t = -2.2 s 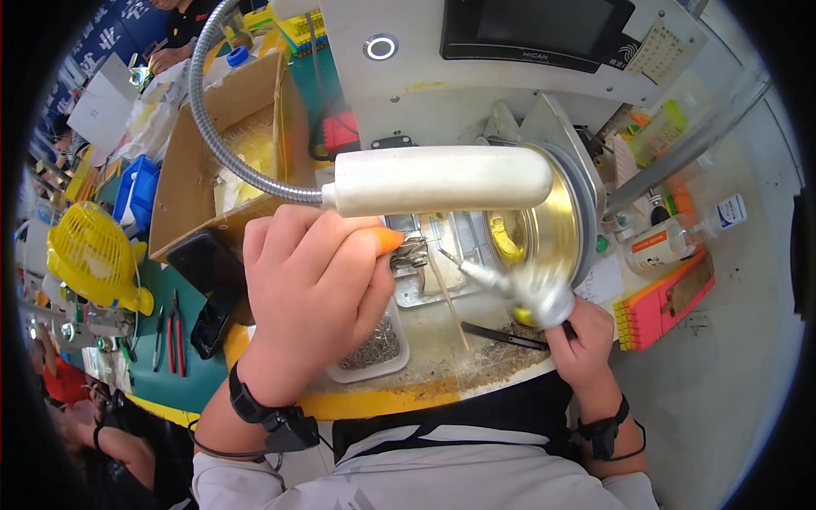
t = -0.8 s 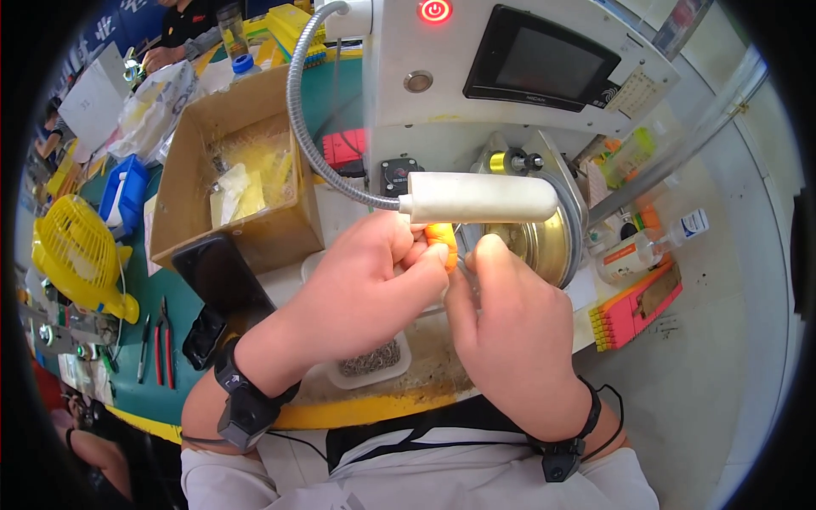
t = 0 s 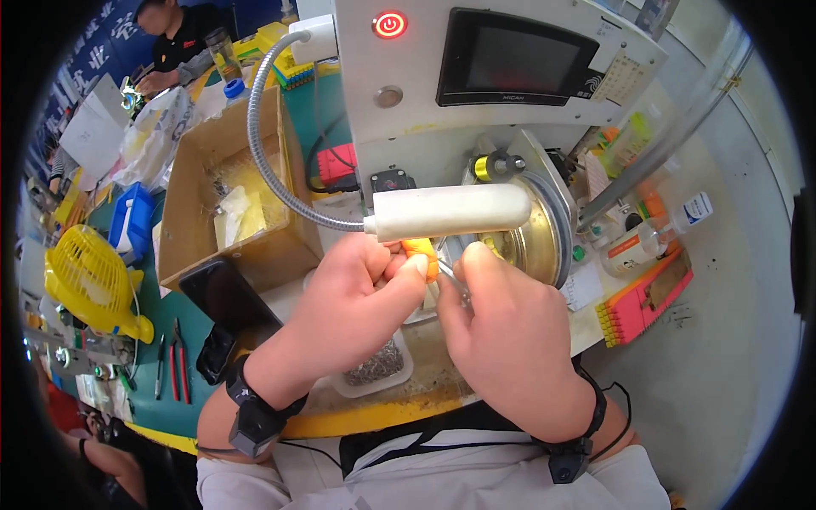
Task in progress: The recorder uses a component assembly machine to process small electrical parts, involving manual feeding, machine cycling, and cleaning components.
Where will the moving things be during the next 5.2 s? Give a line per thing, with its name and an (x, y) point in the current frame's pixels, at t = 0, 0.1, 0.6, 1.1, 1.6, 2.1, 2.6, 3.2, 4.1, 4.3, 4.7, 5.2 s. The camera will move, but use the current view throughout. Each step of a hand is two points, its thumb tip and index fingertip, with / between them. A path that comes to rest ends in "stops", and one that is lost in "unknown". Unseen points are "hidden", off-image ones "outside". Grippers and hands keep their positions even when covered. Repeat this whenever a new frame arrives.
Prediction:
grey metal thread snips: (453, 277) (456, 284) (524, 333) (541, 314) stops
small glue bottle with needle tip: (692, 209) (692, 209) (692, 209) (692, 209) (692, 209) (692, 209) (692, 209) (692, 209) (692, 209) (692, 209) (733, 236) (593, 309)
small metal hook with line: (431, 260) hidden hidden hidden hidden hidden (414, 270) (444, 305) (468, 306) (459, 300) (468, 295) (480, 289)
left hand: (426, 268)/(431, 292) (419, 264)/(423, 288) (247, 182)/(251, 168) (230, 220)/(209, 157) (209, 198)/(208, 146) (261, 244)/(269, 162) (401, 299)/(401, 268) (424, 319)/(424, 308) (434, 335)/(446, 332) (439, 338)/(449, 331) (436, 338)/(451, 341) (455, 359)/(461, 346)
right hand: (449, 286)/(471, 286) (451, 287)/(472, 285) (504, 336)/(518, 320) (487, 382)/(491, 374) (420, 407)/(420, 400) (420, 388)/(417, 377) (431, 264)/(428, 265) (454, 304)/(449, 302) (703, 284)/(713, 261) (726, 223)/(732, 211) (756, 250)/(750, 225) (639, 376)/(654, 297)

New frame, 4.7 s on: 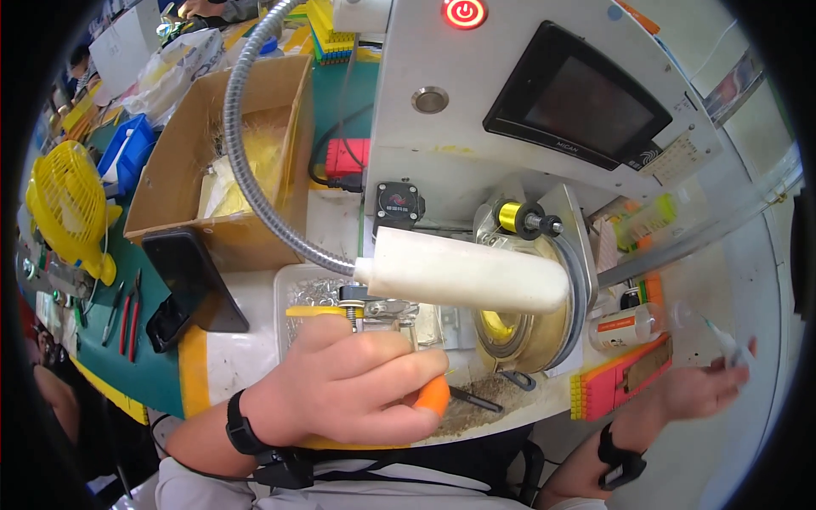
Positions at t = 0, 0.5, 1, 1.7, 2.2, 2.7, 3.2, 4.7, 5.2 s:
black tweezers: (474, 399) (474, 399) (474, 399) (474, 399) (474, 399) (474, 399) (474, 399) (536, 373) (522, 418)
small glue bottle with needle tip: (732, 348) (601, 436) (529, 433) (515, 428) (560, 440) (746, 331) (697, 308) stops
small metal hook with line: (452, 349) (467, 346) (462, 356) (456, 371) hidden hidden hidden (448, 363) (447, 362)
left hand: (404, 382)/(420, 395) (420, 413)/(430, 403) (415, 407)/(416, 420) (419, 410)/(416, 423) (415, 407)/(412, 420) (406, 400)/(414, 404) (419, 394)/(410, 396) (421, 417)/(409, 417) (424, 416)/(414, 411)
right hand: (747, 364)/(748, 337) (613, 490)/(656, 418) (547, 509)/(615, 440) (537, 503)/(608, 437) (603, 501)/(647, 432) (756, 337)/(750, 325) (660, 364)/(674, 359) (517, 389)/(520, 353) (456, 436)/(492, 381)

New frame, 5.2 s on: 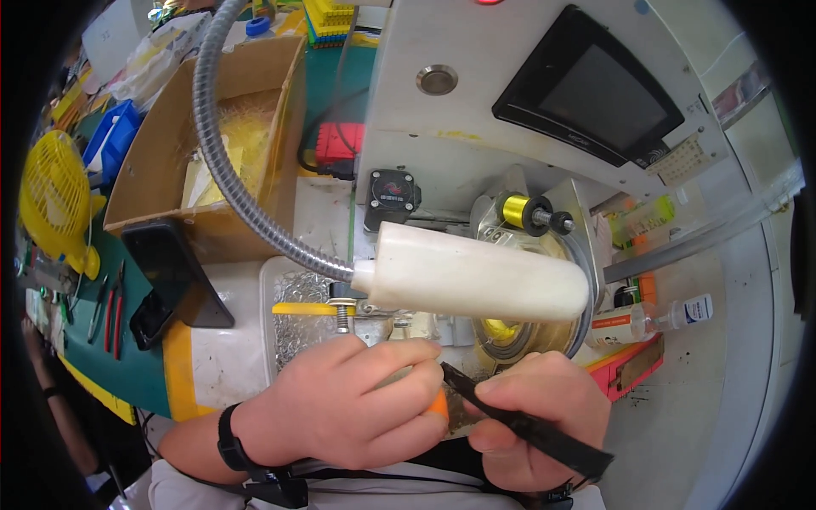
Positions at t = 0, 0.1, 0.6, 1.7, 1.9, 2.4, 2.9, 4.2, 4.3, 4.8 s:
black tweezers: (527, 423) (520, 425) (473, 382) stops
left hand: (419, 417)/(410, 413) (418, 417)/(410, 410) (404, 370)/(422, 370) (400, 363)/(431, 362) (415, 371)/(447, 367) (420, 389)/(458, 385) (405, 384)/(437, 386) (484, 296)/(493, 306) (479, 297)/(491, 311) (384, 412)/(379, 406)
right hand: (457, 442)/(493, 383) (445, 442)/(485, 386) (472, 397)/(486, 383) unknown

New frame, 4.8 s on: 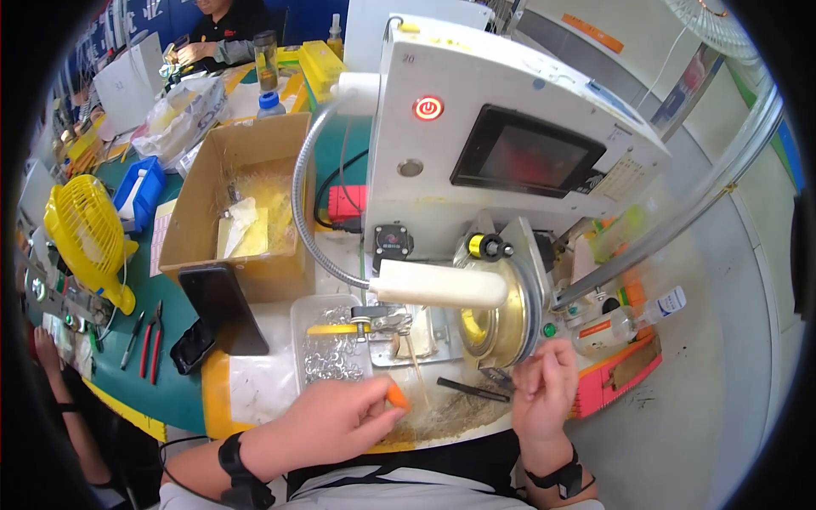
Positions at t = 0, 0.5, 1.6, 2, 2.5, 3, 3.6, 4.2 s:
small metal hook: hidden hidden (361, 375) (354, 376) (344, 366) (397, 368) (399, 355) (400, 341)
left hand: (398, 412)/(394, 409) (344, 382)/(344, 367) (350, 384)/(346, 370) (341, 384)/(339, 373) (328, 374)/(322, 372) (391, 370)/(385, 363) (399, 310)/(394, 288) (381, 350)/(383, 337)
right hand: (548, 352)/(543, 358) (362, 500)/(361, 491) (366, 382)/(370, 372) (363, 383)/(368, 380) (354, 386)/(358, 367) (397, 376)/(401, 365) (422, 393)/(442, 382) (408, 349)/(411, 346)

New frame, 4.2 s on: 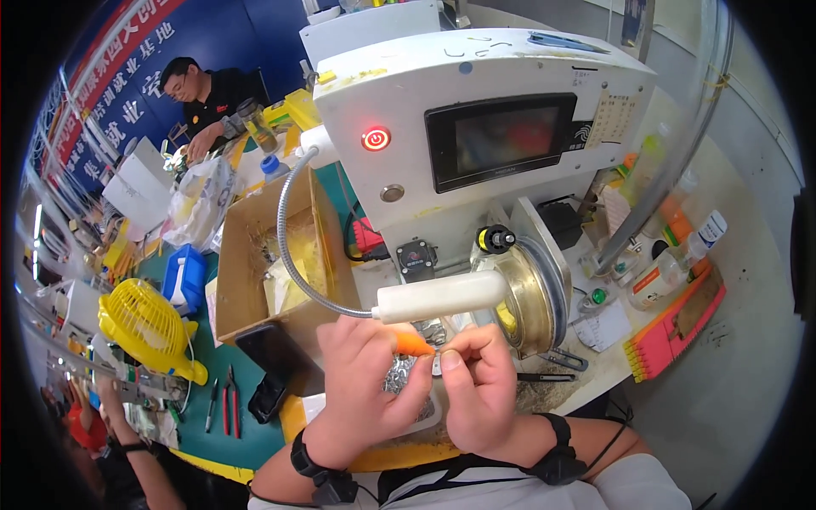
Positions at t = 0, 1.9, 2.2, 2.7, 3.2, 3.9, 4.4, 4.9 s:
yellow clamp lever: (381, 353) (381, 353) (381, 353) (381, 353) (391, 353) (404, 354) hidden hidden
small metal hook: (437, 352) hidden hidden hidden hidden hidden hidden (444, 326)
left hand: (423, 363)/(419, 352) (420, 356)/(415, 317) (403, 361)/(382, 330) (476, 405)/(465, 359) (426, 368)/(432, 360) (397, 361)/(396, 356) (432, 361)/(412, 328) (432, 339)/(429, 300)
right hand: (446, 358)/(448, 354) (452, 426)/(454, 407) (543, 409)/(557, 395) (591, 298)/(593, 274) (579, 296)/(580, 277) (575, 284)/(581, 269) (449, 394)/(451, 360) (454, 326)/(442, 318)

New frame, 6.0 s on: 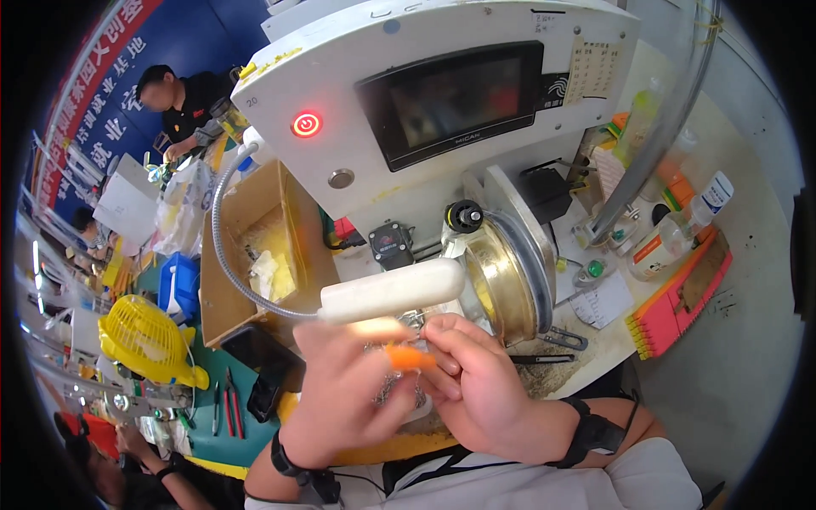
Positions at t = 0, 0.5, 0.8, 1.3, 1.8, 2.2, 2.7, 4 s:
left hand: (411, 376)/(422, 356) (418, 304)/(418, 285) (425, 311)/(421, 289) (407, 317)/(404, 304) (428, 366)/(436, 360) (430, 379)/(436, 369) stops
right hand: (435, 325)/(427, 330) (432, 308)/(428, 305) (426, 303)/(422, 292) (445, 319)/(435, 324) (457, 408)/(458, 405) (464, 380)/(468, 344) (469, 372)/(470, 342) (515, 373)/(508, 365)

